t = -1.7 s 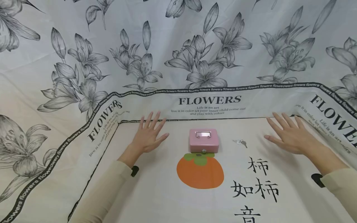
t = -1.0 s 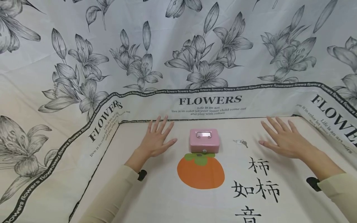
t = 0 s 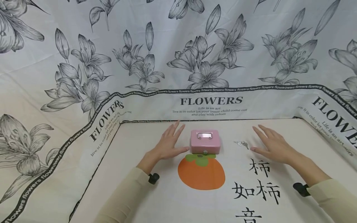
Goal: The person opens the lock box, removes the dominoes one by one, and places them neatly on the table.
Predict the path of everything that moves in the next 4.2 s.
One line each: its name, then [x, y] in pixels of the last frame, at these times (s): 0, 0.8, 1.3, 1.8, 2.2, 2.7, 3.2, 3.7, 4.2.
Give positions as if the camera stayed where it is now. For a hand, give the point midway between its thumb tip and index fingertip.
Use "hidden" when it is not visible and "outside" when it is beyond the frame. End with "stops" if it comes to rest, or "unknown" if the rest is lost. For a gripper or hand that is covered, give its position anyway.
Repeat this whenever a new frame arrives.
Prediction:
small silver keys on a ring: [242, 144] [242, 144] [242, 144] [240, 143] [239, 143] [240, 142] [240, 141] [237, 141] [233, 144]
left hand: [192, 135] [198, 139] [198, 140] [199, 140] [203, 141] stops
right hand: [257, 137] [247, 141] [245, 142] [245, 143] [245, 144] [245, 144] [245, 142] [242, 142] [237, 146]

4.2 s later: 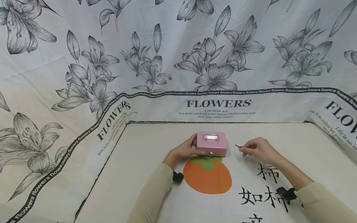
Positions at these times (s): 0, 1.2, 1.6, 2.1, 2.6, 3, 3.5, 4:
small silver keys on a ring: [240, 148] [226, 158] [221, 158] [216, 158] [213, 157] stops
right hand: [245, 150] [230, 158] [226, 159] [222, 159] [218, 160] [215, 156] stops

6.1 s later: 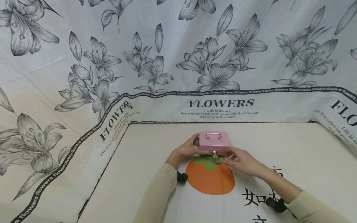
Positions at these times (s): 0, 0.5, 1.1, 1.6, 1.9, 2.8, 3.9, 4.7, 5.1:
right hand: [227, 157] [234, 152] [231, 142] [228, 141] [227, 142] [228, 142] [228, 136] [227, 128] [227, 126]

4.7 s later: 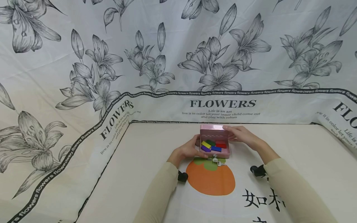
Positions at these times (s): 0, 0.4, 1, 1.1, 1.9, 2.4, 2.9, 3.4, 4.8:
right hand: [228, 128] [228, 127] [229, 125] [230, 125] [230, 124] [233, 125] [237, 131] [230, 138] [216, 143]

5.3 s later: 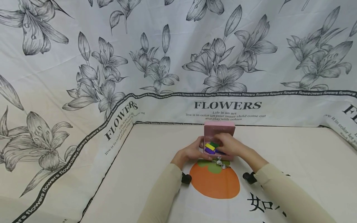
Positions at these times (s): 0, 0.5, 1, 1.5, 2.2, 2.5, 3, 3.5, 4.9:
green domino: [214, 145] [214, 145] [213, 145] [213, 145] [214, 143] [215, 142] [217, 140] [224, 140] [245, 147]
right hand: [219, 144] [219, 145] [218, 147] [217, 146] [218, 146] [220, 143] [223, 141] [229, 141] [249, 148]

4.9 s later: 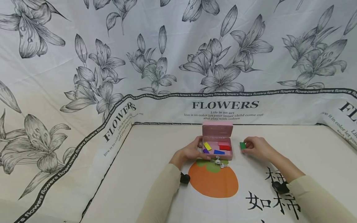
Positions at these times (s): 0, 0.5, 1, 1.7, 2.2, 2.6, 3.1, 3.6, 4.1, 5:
right hand: [247, 147] [248, 150] [248, 150] [247, 149] [235, 146] [226, 146] [217, 147] [212, 147] stops

